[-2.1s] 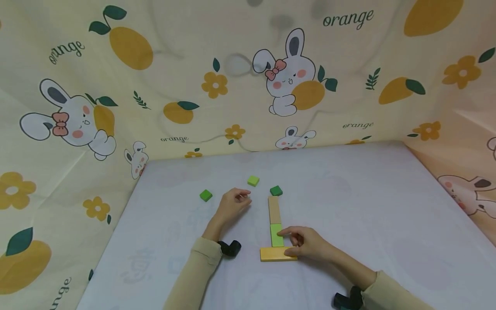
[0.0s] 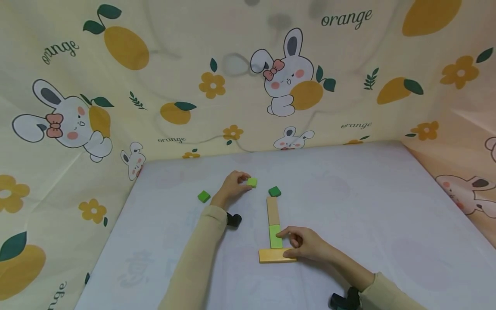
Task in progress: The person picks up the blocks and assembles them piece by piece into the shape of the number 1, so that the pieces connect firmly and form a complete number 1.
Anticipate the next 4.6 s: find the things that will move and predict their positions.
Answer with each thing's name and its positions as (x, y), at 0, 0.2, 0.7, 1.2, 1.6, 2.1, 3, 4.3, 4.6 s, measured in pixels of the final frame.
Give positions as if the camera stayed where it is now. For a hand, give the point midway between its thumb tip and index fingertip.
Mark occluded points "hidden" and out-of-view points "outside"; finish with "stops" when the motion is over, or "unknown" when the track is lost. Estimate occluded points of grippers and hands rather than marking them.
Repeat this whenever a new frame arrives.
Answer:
light green square block: (252, 183) (253, 182) (254, 183) (256, 187) (260, 190) (263, 191) stops
left hand: (255, 182) (256, 183) (257, 184) (259, 188) (262, 192) (266, 193) (268, 193) (254, 189) (244, 188)

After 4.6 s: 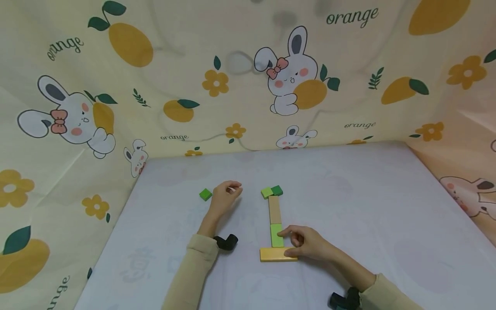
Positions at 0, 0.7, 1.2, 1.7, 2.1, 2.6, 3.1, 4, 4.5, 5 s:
medium green square block: (205, 195) (205, 195) (205, 194) (206, 194) (207, 193) (214, 194) (225, 195) (244, 193) (252, 194) (257, 196)
left hand: (246, 187) (217, 190) (210, 193) (209, 195) (210, 195) (217, 195) (229, 196) (248, 194) (255, 195) (260, 197)

